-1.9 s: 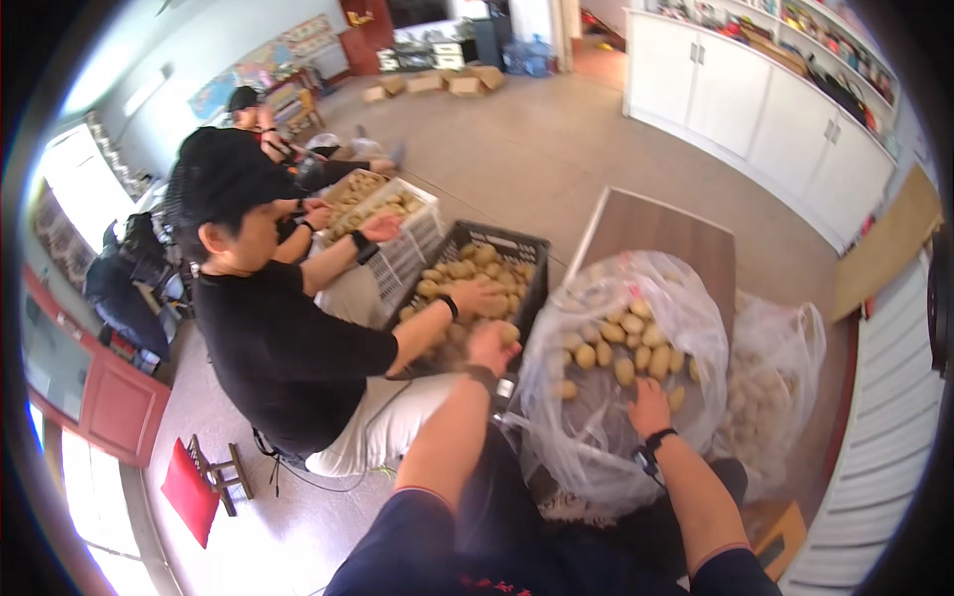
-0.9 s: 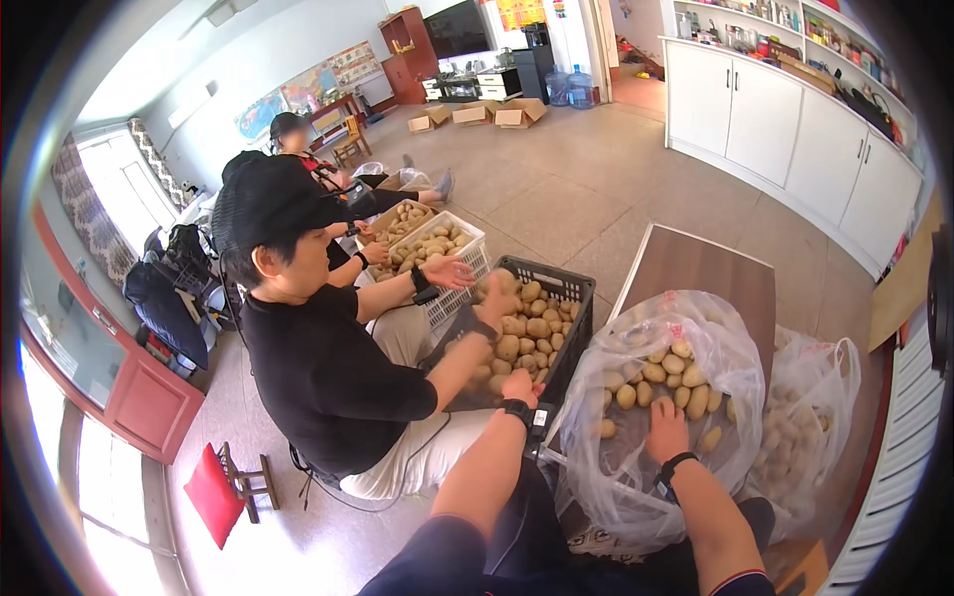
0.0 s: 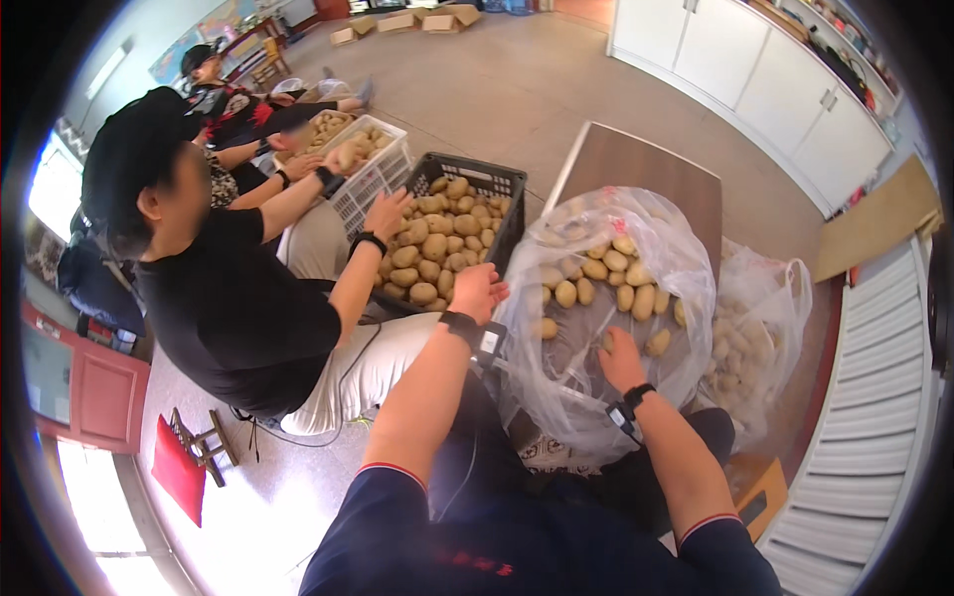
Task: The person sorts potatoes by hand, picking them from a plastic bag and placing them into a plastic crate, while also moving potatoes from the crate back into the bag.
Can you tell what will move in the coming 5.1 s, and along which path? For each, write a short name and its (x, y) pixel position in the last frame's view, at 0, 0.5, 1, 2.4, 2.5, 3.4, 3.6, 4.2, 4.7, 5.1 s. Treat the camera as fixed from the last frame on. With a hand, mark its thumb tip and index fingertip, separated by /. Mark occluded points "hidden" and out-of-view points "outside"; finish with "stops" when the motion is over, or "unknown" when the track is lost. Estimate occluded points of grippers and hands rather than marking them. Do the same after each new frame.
translucent plastic bag of potatoes: (607, 316) (607, 316) (607, 316) (605, 313) (604, 313) (609, 340) (610, 344) (613, 334) (618, 306) (607, 325)
yellow-brown potato: (608, 341) (554, 306) (496, 266) hidden hidden hidden hidden hidden hidden hidden
left hand: (488, 260)/(488, 263) (549, 281)/(550, 287) (509, 270)/(497, 263) (524, 321)/(522, 320) (526, 321)/(524, 320) (544, 334)/(535, 326) (533, 314)/(506, 303) (567, 295)/(565, 293) (541, 253)/(543, 239) (547, 263)/(548, 260)
right hand: (602, 346)/(607, 327) (562, 304)/(560, 301) (610, 340)/(611, 335) (635, 359)/(633, 364) (637, 362)/(634, 366) (647, 400)/(655, 402) (680, 377)/(706, 377) (652, 282)/(657, 288) (689, 226)/(700, 218) (671, 289)/(683, 270)

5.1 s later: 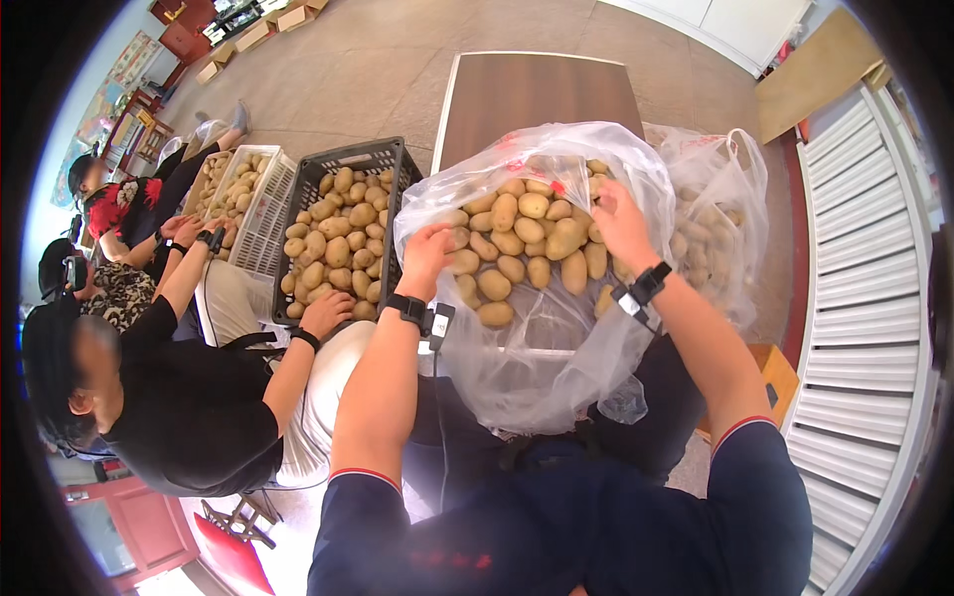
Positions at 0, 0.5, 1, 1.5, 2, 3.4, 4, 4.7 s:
yellow-brown potato: (574, 271) (574, 271) (574, 271) (572, 265) (512, 282) (378, 259) hidden hidden
yellow-brown potato: (495, 313) (495, 313) (495, 313) (495, 313) (495, 313) (500, 311) (523, 299) (482, 272)
left hand: (447, 228)/(450, 223) (468, 238)/(473, 234) (478, 249)/(482, 246) (481, 249)/(486, 249) (497, 262)/(502, 265) (386, 260)/(379, 273) (382, 254)/(384, 253) (473, 252)/(483, 253)
right hand: (596, 207)/(605, 181) (611, 288)/(621, 269) (602, 306)/(605, 283) (562, 287)/(566, 260) (507, 263)/(507, 286) (509, 320)/(497, 310) (518, 307)/(515, 286) (488, 258)/(488, 245)

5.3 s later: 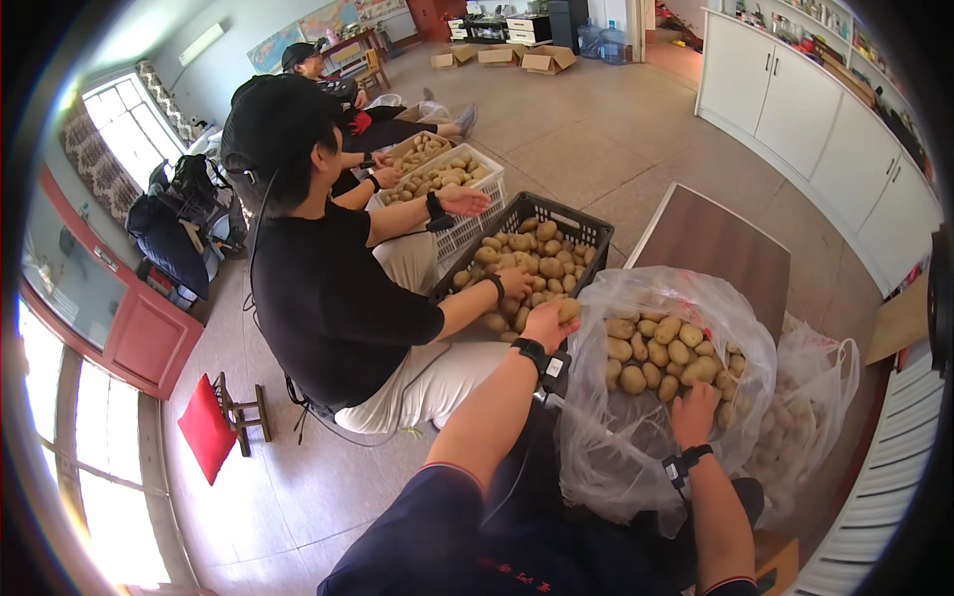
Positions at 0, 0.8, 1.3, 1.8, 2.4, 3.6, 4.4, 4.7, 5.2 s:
yellow-brown potato: (566, 310) (555, 309) (535, 299) hidden hidden hidden hidden hidden hidden
yellow-brown potato: (686, 396) (694, 404) (683, 405) (676, 410) (654, 380) (549, 308) hidden hidden hidden
yellow-brown potato: hidden hidden hidden hidden hidden (637, 380) (616, 376) (615, 373) (618, 387)
left hand: (563, 304)/(566, 298) (561, 304)/(567, 300) (533, 304)/(535, 292) (573, 292)/(574, 296) (646, 349)/(643, 353) (558, 319)/(546, 305) (587, 306)/(587, 307) (601, 318)/(604, 320) (616, 333)/(614, 337)
right hand: (678, 397)/(693, 379) (685, 411)/(701, 394) (675, 416)/(689, 393) (671, 419)/(686, 400) (664, 378)/(656, 374) (660, 408)/(658, 406) (626, 383)/(623, 366) (610, 384)/(608, 364) (614, 404)/(617, 380)

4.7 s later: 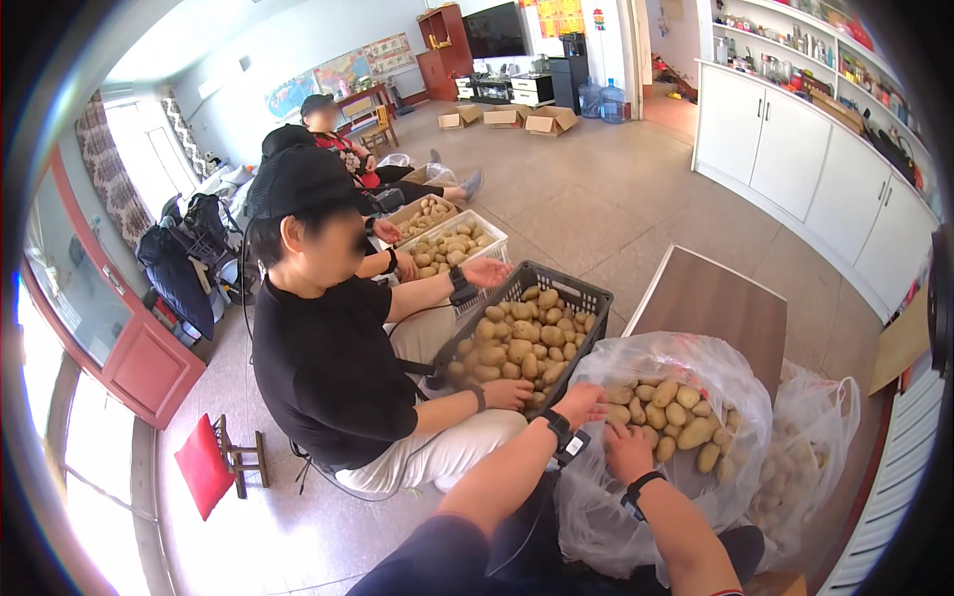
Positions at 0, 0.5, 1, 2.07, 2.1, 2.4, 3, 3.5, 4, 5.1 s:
yellow-brown potato: (616, 437) (618, 450) (628, 461) (629, 434) (631, 432) (613, 396) (523, 361) hidden hidden hidden
yellow-brown potato: hidden hidden hidden hidden hidden (664, 447) (644, 465) (655, 468) (650, 463) (627, 408)
left hand: (602, 385)/(605, 386) (617, 399)/(615, 402) (634, 408)/(632, 414) (641, 411)/(645, 423) (641, 409)/(644, 421) (607, 373)/(615, 382) (528, 360)/(532, 357) (547, 353)/(532, 346) (585, 370)/(585, 363) (628, 381)/(631, 396)
right hand: (611, 447)/(609, 429) (614, 467)/(618, 443) (630, 473)/(634, 449) (652, 423)/(642, 434) (651, 424)/(644, 434) (642, 462)/(653, 447) (644, 476)/(648, 454) (653, 478)/(656, 454) (650, 467)/(654, 446) (652, 439)/(657, 433)

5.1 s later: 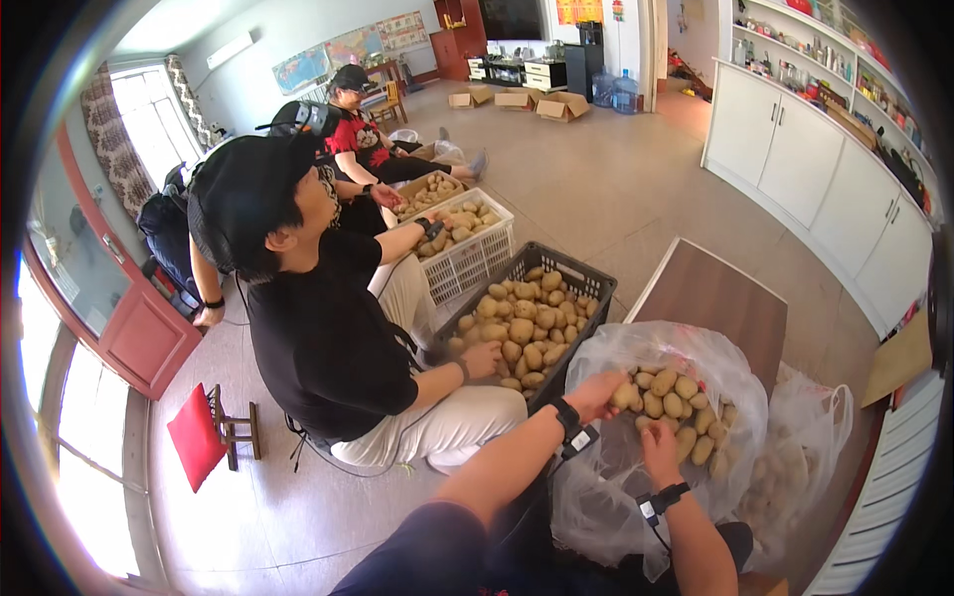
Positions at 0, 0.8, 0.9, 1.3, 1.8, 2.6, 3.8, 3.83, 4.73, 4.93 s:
yellow-brown potato: (623, 395) (565, 359) (558, 356) (547, 355) (526, 342) hidden hidden hidden hidden hidden
yellow-brown potato: (647, 425) (661, 445) (657, 446) (651, 456) (646, 463) (635, 424) (550, 357) (545, 355) (545, 344) hidden
yellow-brown potato: hidden hidden hidden hidden hidden hidden (681, 446) (678, 446) (669, 463) (674, 469)
left hand: (626, 368)/(628, 383) (559, 342)/(566, 347) (559, 352)/(556, 347) (539, 340)/(544, 341) (521, 335)/(525, 334) (625, 385)/(622, 389) (542, 340)/(548, 342) (542, 344)/(544, 343) (544, 349)/(539, 356) (534, 343)/(534, 345)
right hand: (646, 428)/(651, 422) (653, 458)/(663, 435) (651, 457)/(659, 433) (649, 464)/(655, 444) (643, 471)/(654, 450) (638, 420)/(635, 433) (674, 455)/(687, 432) (669, 457)/(682, 432) (662, 477)/(664, 455) (654, 470)/(654, 451)

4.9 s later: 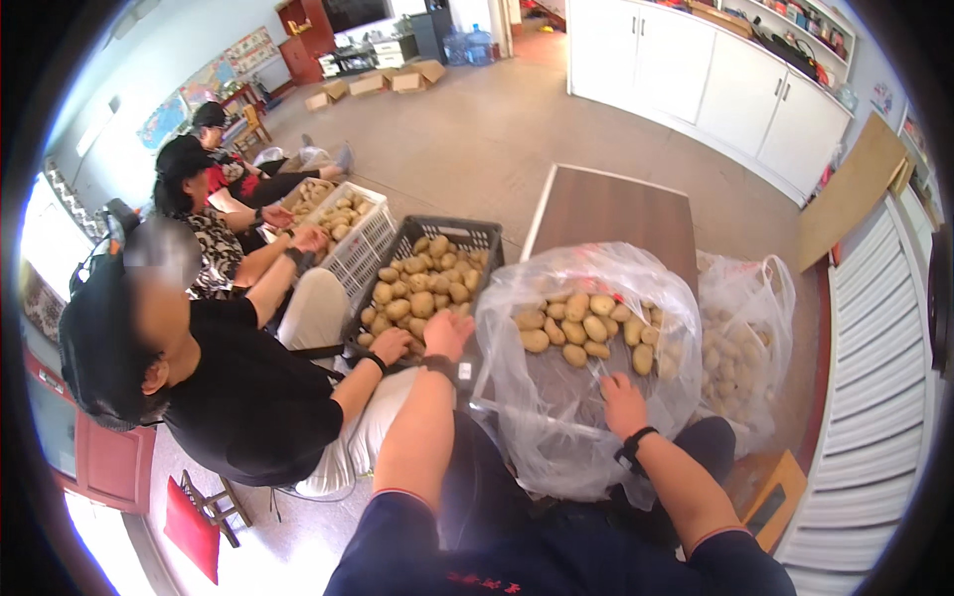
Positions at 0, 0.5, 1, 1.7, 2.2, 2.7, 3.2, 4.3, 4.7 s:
yellow-brown potato: (613, 384) (602, 387) (624, 391) (623, 409) (616, 416) (577, 425) (560, 397) (417, 336) hidden
left hand: (422, 312)/(425, 313) (453, 304)/(455, 302) (518, 347)/(519, 344) (548, 397)/(550, 396) (548, 391)/(551, 391) (567, 405)/(578, 415) (541, 382)/(557, 385) (413, 333)/(413, 330) (506, 345)/(514, 346)
right hand: (593, 392)/(585, 374) (599, 396)/(603, 369) (622, 387)/(620, 373) (617, 410)/(618, 391) (617, 411)/(611, 402) (577, 425)/(573, 410) (587, 386)/(582, 384) (597, 396)/(598, 389) (597, 390)/(602, 379)

